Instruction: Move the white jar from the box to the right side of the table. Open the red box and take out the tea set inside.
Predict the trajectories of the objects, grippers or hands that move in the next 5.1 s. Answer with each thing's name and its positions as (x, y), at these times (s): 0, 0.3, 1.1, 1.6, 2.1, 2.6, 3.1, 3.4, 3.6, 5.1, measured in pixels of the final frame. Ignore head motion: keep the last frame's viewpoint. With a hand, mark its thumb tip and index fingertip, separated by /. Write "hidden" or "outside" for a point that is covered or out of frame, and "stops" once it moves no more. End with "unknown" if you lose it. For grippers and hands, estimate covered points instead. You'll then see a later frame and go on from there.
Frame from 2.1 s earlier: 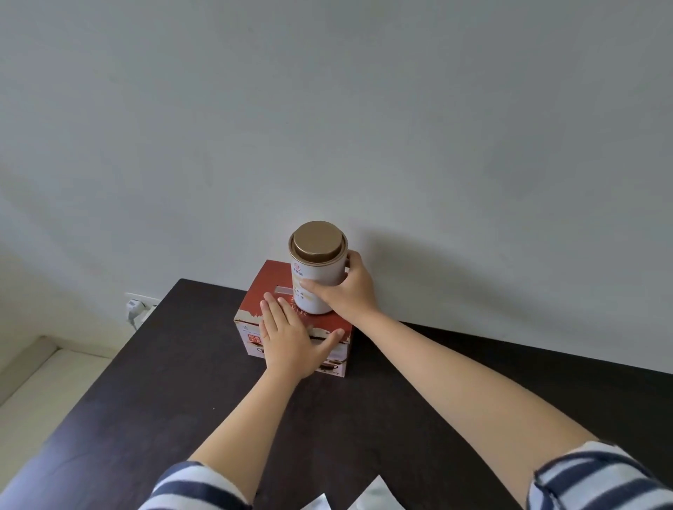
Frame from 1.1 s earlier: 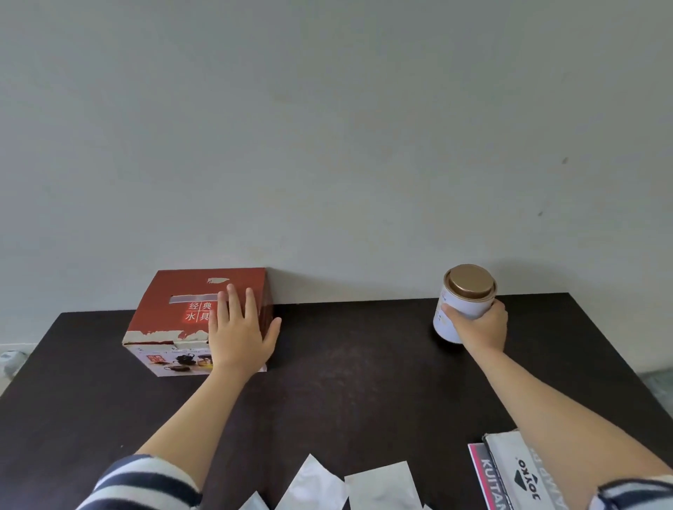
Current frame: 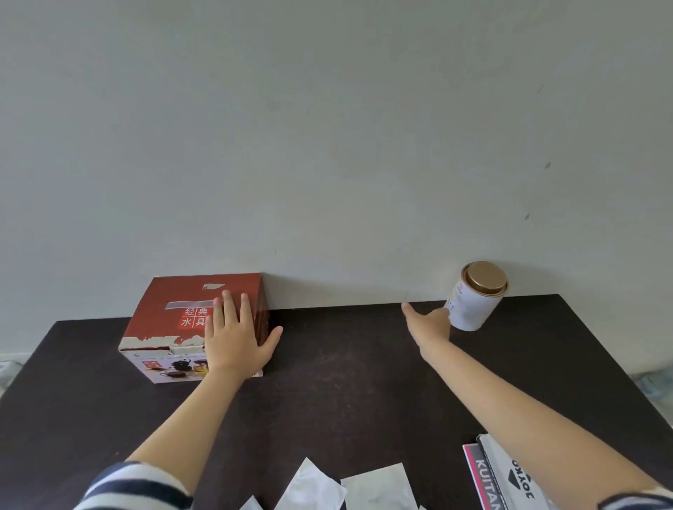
red cardboard box: (196, 327) (196, 327) (196, 327) (196, 327) (193, 342) (173, 421) (163, 434) (181, 419) stops
left hand: (279, 325)/(242, 292) (240, 323)/(212, 297) (172, 331)/(163, 307) (194, 349)/(139, 305) (190, 366)/(119, 341) (162, 461)/(81, 427) (130, 359)/(86, 328) (149, 344)/(143, 322) (139, 349)/(146, 325) (155, 355)/(143, 326)
right hand: (406, 304)/(441, 310) (297, 312)/(317, 292) (198, 372)/(203, 345) (221, 353)/(242, 308) (211, 381)/(236, 330) (187, 488)/(237, 399) (182, 388)/(230, 316) (202, 377)/(235, 322) (204, 380)/(226, 331) (275, 399)/(294, 358)

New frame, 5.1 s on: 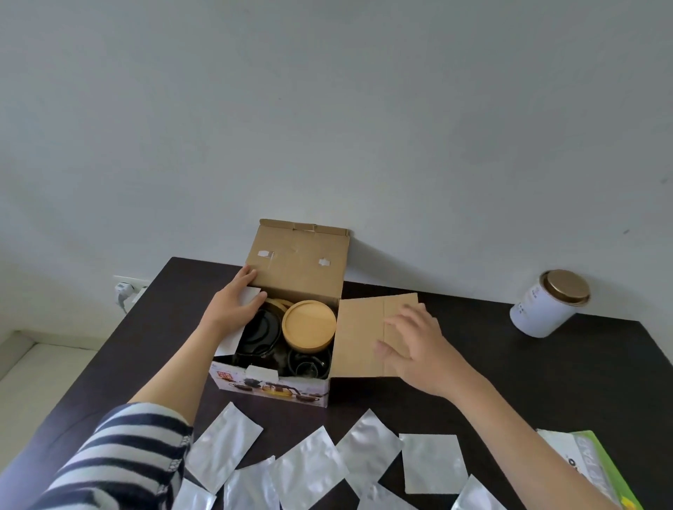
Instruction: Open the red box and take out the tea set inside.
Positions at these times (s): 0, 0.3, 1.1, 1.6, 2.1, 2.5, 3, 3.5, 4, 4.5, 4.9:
stack of round wooden coasters: (309, 325) (309, 325) (309, 325) (309, 325) (309, 315) (407, 318) (440, 317) (420, 301) stops
glass cup with black handle: hidden hidden hidden hidden hidden (316, 322) (316, 322) (316, 322) (316, 322) (312, 319) (346, 285)
left hand: (265, 292)/(255, 268) (269, 294)/(256, 269) (241, 290)/(239, 265) (262, 310)/(229, 286) stops
right hand: (373, 341)/(383, 317) (322, 347)/(344, 316) (305, 340)/(331, 311) (292, 345)/(321, 297) (288, 335)/(319, 292) (386, 328)/(426, 308) (420, 325)/(450, 313) (397, 310)/(432, 297) (301, 311)/(322, 293) (294, 325)/(321, 299) (329, 294)/(359, 259)

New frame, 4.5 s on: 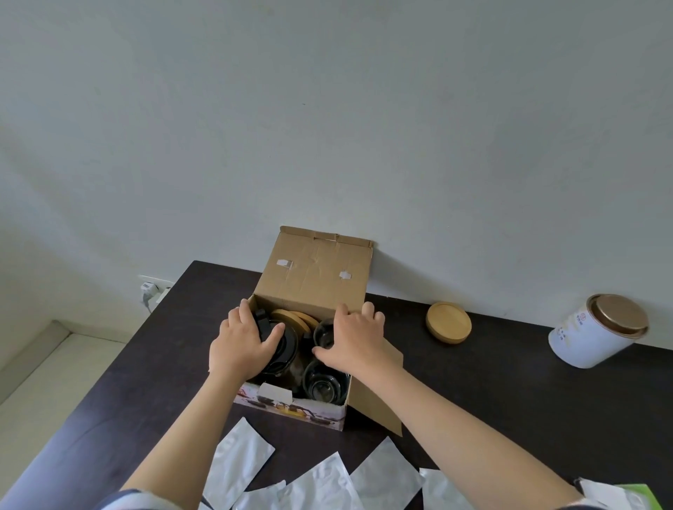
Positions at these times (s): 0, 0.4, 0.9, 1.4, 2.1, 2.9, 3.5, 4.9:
glass cup with black handle: (329, 336) (367, 305) (515, 351) (523, 327) (529, 327) stops
glass cup with black handle: (325, 383) (325, 383) (325, 383) (325, 383) (325, 383) (321, 372) (496, 349) (534, 359)
right hand: (310, 343)/(340, 315) (348, 314)/(382, 276) (506, 360)/(516, 332) (516, 332)/(521, 308) (371, 337)/(370, 312) (295, 385)/(324, 338) (471, 351)/(504, 338) (318, 359)/(331, 323)

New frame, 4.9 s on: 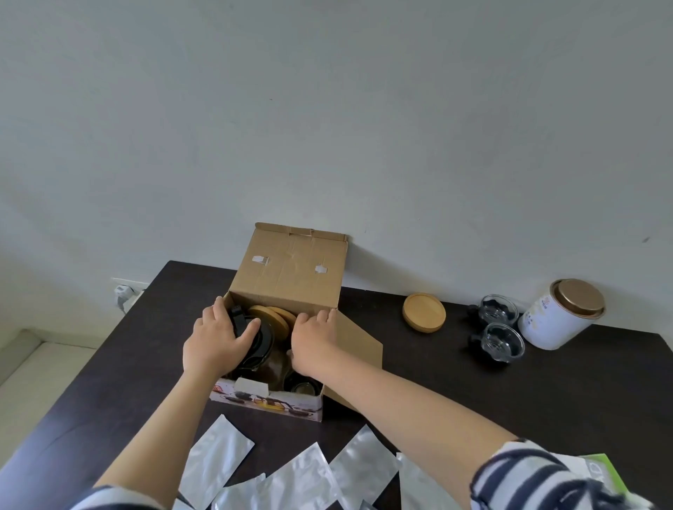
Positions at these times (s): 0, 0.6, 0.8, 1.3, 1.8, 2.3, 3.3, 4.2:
glass cup with black handle: hidden (299, 341) (296, 329) (423, 341) (495, 376) stops
glass cup with black handle: (303, 386) (303, 386) (303, 386) (303, 386) (303, 386) (303, 386) (294, 374) (495, 423)
right hand: (295, 353)/(307, 317) (289, 349)/(308, 313) (282, 340)/(305, 309) (407, 351)/(432, 332) (480, 386)/(503, 368) (443, 364)/(458, 350) (278, 383)/(294, 352) (467, 430)/(502, 402)

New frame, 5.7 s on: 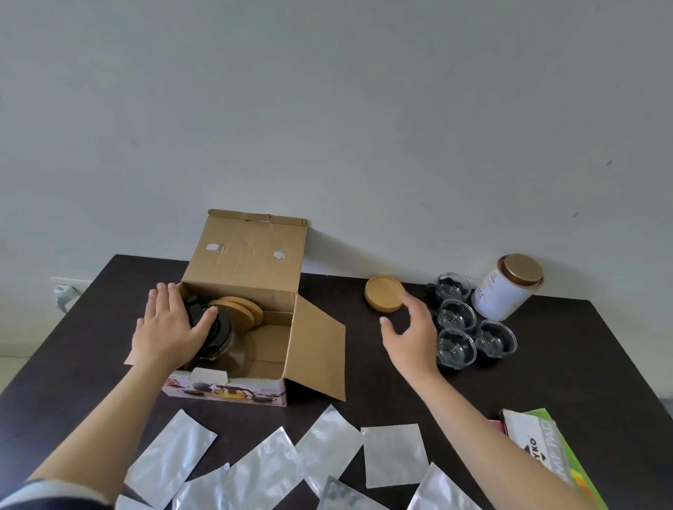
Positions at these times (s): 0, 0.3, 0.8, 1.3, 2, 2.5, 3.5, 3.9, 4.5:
stack of round wooden coasters: (238, 311) (238, 311) (228, 305) (230, 303) (380, 325) (378, 330) stops
glass teapot with black lid: (216, 338) (216, 338) (216, 338) (216, 338) (216, 338) (216, 338) (216, 338) (209, 330) (219, 320)
left hand: (213, 306)/(170, 281) (213, 306)/(171, 281) (212, 304)/(169, 281) (212, 304)/(171, 280) (213, 304)/(170, 281) (212, 305)/(169, 282) (214, 304)/(180, 283) (191, 373)/(170, 288) (187, 375)/(171, 293)
right hand: (383, 320)/(397, 297) (255, 314)/(265, 293) (214, 288)/(254, 309) (219, 280)/(257, 301) (355, 320)/(393, 326) (356, 346)/(406, 331) (265, 322)/(280, 296) (180, 343)/(223, 298) (188, 346)/(224, 281)

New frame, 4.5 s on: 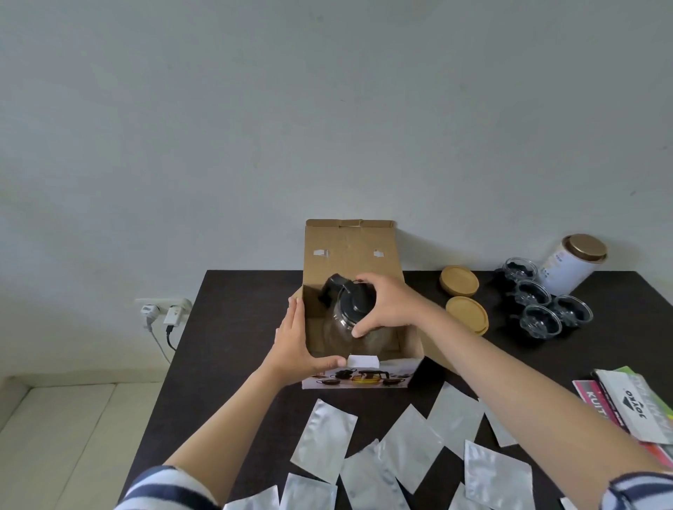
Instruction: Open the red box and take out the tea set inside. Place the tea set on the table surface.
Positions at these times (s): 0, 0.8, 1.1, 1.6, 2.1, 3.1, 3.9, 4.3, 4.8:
red cardboard box: (359, 338) (359, 338) (359, 338) (359, 338) (309, 339) (288, 344) (290, 343) (285, 342) (282, 344)
glass teapot with black lid: (355, 312) (437, 302) (410, 303) stops
left hand: (349, 360)/(304, 294) (260, 336)/(259, 293) (255, 331)/(253, 292) (260, 327)/(253, 295) (253, 325)/(226, 359) (253, 363)/(229, 332) (261, 367)/(229, 332) (263, 371)/(234, 331) (240, 361)/(219, 333)
right hand: (351, 334)/(355, 278) (427, 301)/(450, 267) (398, 301)/(423, 268) (398, 295)/(432, 263) (380, 351)/(375, 368) (325, 365)/(330, 335) (322, 278)/(335, 267) (304, 348)/(338, 266) (317, 372)/(315, 327)

